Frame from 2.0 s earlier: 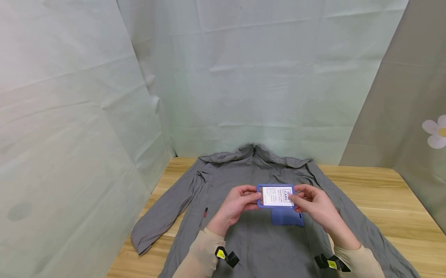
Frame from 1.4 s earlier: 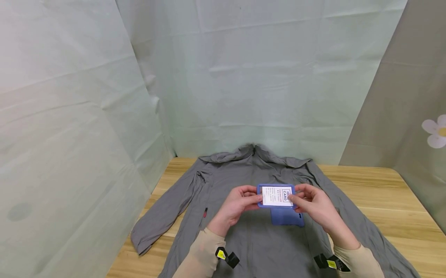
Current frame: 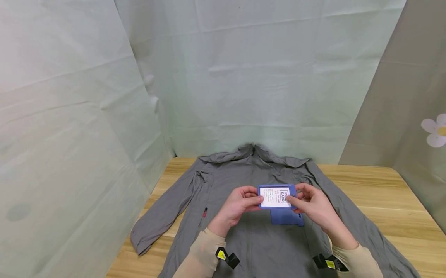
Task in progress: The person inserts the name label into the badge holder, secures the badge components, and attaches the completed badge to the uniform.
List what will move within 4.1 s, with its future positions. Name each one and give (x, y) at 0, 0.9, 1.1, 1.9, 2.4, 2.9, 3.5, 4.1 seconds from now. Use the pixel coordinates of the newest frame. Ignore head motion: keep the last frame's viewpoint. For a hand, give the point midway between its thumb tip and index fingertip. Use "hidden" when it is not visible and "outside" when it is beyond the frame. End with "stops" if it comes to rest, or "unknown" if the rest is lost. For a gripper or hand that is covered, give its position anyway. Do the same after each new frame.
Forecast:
white printed name label: (275, 197) (274, 196) (274, 196) (271, 194) (269, 191) (267, 189) stops
blue badge holder frame with clear window: (277, 197) (276, 196) (276, 196) (274, 194) (271, 191) stops
left hand: (256, 198) (255, 197) (255, 197) (253, 194) (250, 192) stops
right hand: (282, 195) (281, 194) (281, 195) (286, 189) (292, 196) (290, 209) stops

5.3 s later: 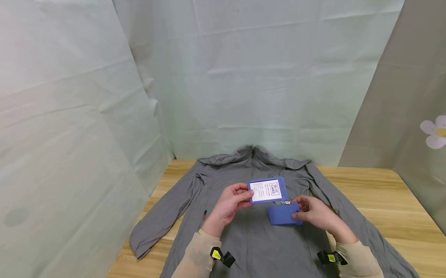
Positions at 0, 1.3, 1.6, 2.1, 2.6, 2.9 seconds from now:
solid blue badge holder back cover: (285, 214) (285, 212) (288, 210) (290, 207) (294, 195) (300, 187)
right hand: (285, 212) (285, 209) (286, 206) (290, 201) (298, 190) (306, 183)

